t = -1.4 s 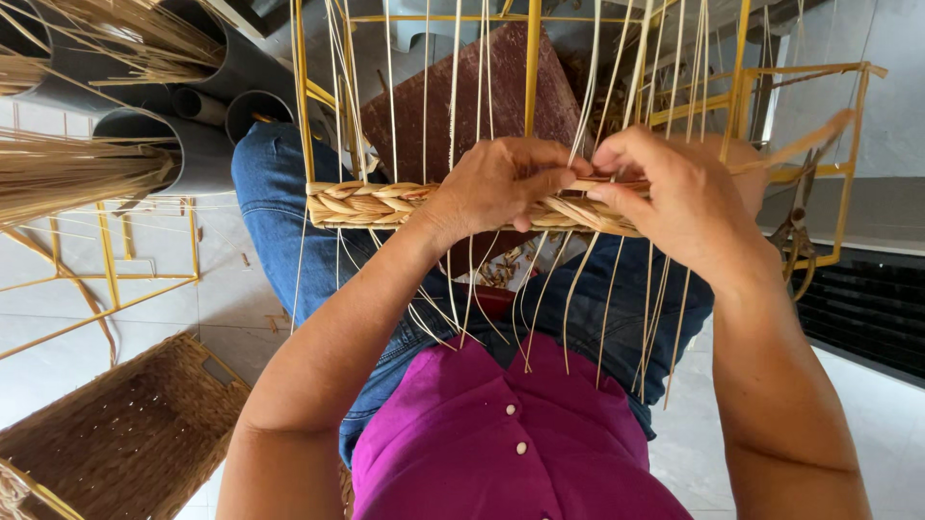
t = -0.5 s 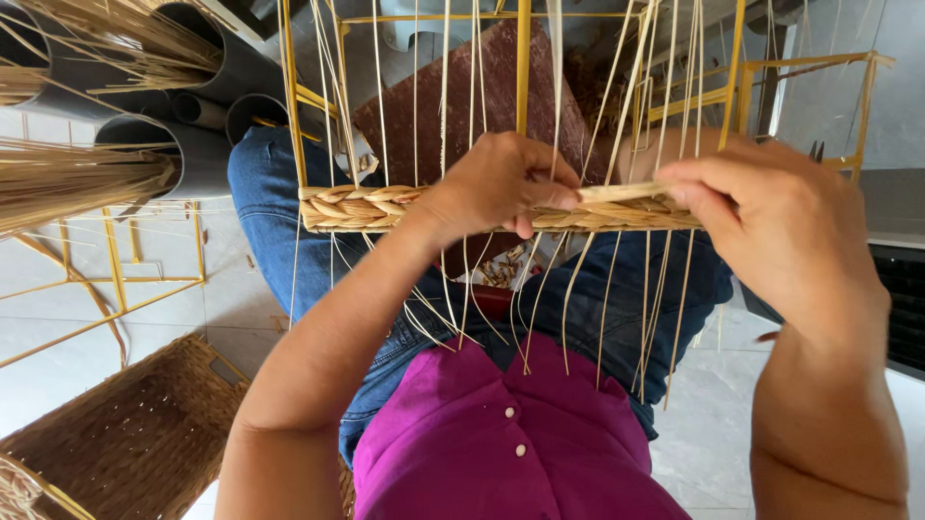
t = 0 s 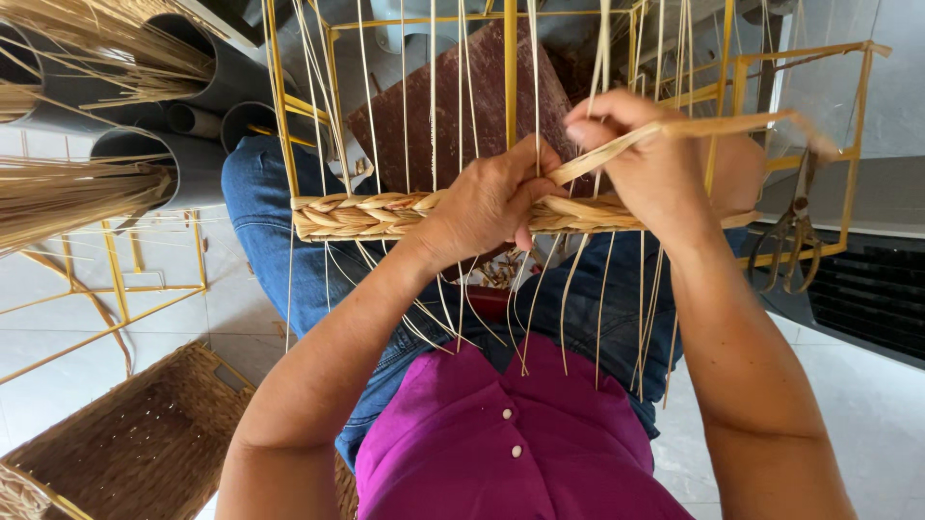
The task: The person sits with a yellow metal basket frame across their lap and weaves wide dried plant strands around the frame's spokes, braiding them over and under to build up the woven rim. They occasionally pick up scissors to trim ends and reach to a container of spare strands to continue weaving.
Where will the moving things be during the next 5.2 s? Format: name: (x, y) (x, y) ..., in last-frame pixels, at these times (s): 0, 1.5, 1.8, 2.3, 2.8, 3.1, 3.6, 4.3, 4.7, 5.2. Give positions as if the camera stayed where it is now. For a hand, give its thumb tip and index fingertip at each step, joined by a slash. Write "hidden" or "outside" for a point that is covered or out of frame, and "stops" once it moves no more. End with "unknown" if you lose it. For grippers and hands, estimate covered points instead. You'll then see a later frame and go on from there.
wide dried plant strand: (679, 129) (644, 224) (602, 237) (736, 148) (717, 131) (689, 128) (721, 96) (637, 195) (639, 204) (646, 206)
left hand: (555, 183)/(551, 177) (542, 156)/(538, 134) (561, 174)/(563, 162) (585, 186)/(570, 185) (578, 190)/(574, 184) (577, 175)/(570, 176) (582, 177)/(571, 187) (588, 181)/(597, 178) (562, 149)/(555, 126) (599, 184)/(603, 172)
right hand: (588, 128)/(582, 122) (620, 232)/(635, 211) (591, 245)/(609, 233) (617, 194)/(622, 184) (608, 141)/(606, 122) (707, 124)/(678, 124) (842, 129)/(799, 152) (643, 190)/(648, 174) (654, 196)/(664, 188) (652, 213)/(660, 202)

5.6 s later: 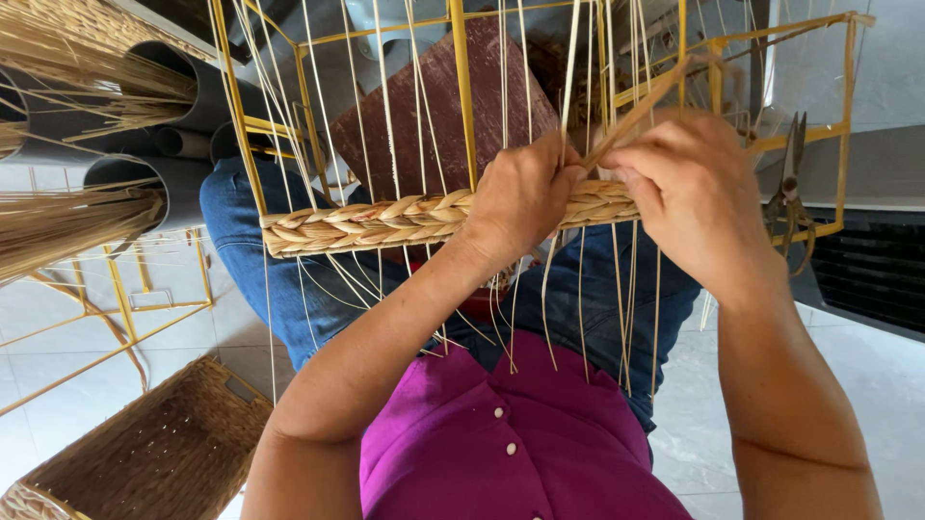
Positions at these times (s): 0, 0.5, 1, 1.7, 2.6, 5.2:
yellow metal basket frame with spokes and braided rim: (467, 126) (467, 123) (466, 129) (466, 125) (470, 118) (431, 107)
wide dried plant strand: (639, 113) (698, 87) (711, 111) (648, 191) hidden hidden
left hand: (583, 166)/(571, 162) (576, 167)/(570, 166) (578, 163)/(579, 159) (545, 152)/(543, 135) (540, 253)/(556, 255) (455, 266)/(459, 255)
right hand: (616, 166)/(612, 156) (658, 116)/(641, 120) (662, 150)/(654, 122) (667, 192)/(672, 183) (550, 134)/(555, 136) unknown

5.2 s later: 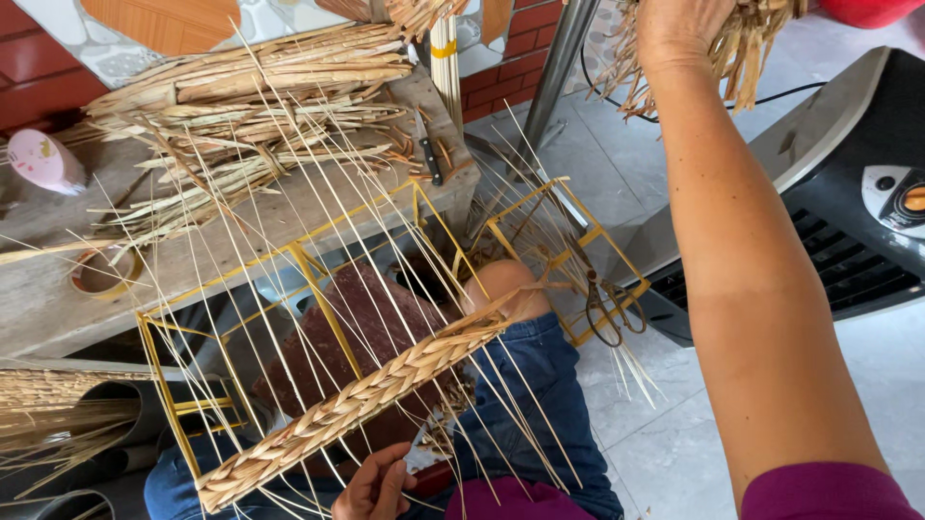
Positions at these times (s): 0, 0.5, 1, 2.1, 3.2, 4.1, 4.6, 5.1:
metal scissors: (596, 296) (596, 296) (596, 296) (601, 305) outside outside (619, 340) (621, 289)
long wide dried plant strand: hidden (598, 53) (505, 221) outside outside (475, 514) outside (520, 519)
left hand: (400, 459)/(402, 449) (422, 449)/(426, 432) (416, 437)/(395, 397) (338, 475)/(357, 441) (436, 501)/(434, 478) (438, 494)/(434, 481) (418, 509)/(412, 484) (422, 483)/(413, 463)

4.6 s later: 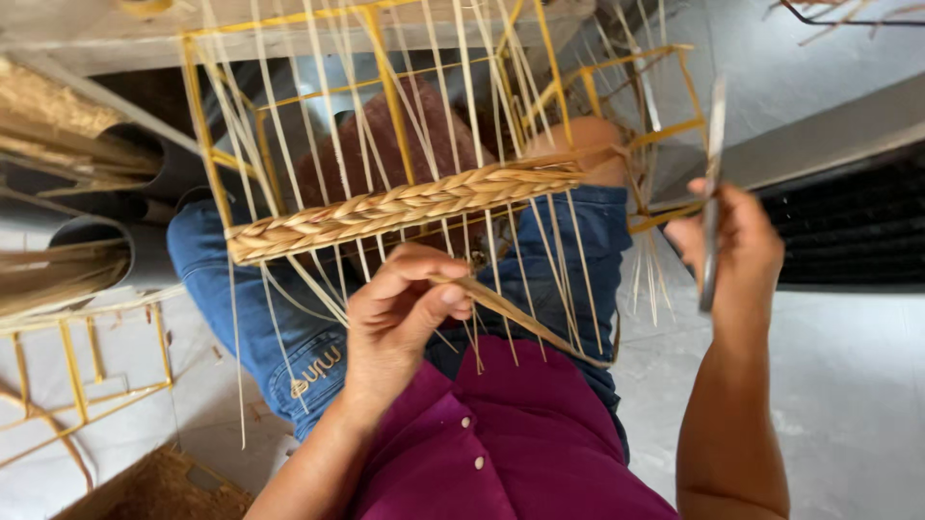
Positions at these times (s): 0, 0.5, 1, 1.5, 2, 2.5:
metal scissors: (711, 202) (707, 174) (660, 52) stops
long wide dried plant strand: (538, 328) (541, 338) (564, 291) (602, 143) (614, 144) (625, 140)
left hand: (456, 292)/(457, 268) (456, 280)/(452, 260) (505, 258)/(499, 240) (491, 166)/(490, 159) (502, 165)/(497, 158) (500, 181)/(499, 168)
right hand: (665, 228)/(694, 188) (678, 185)/(712, 161) (565, 262)/(561, 240) (625, 142)/(620, 130) (537, 165)/(540, 160) (519, 175)/(516, 165)

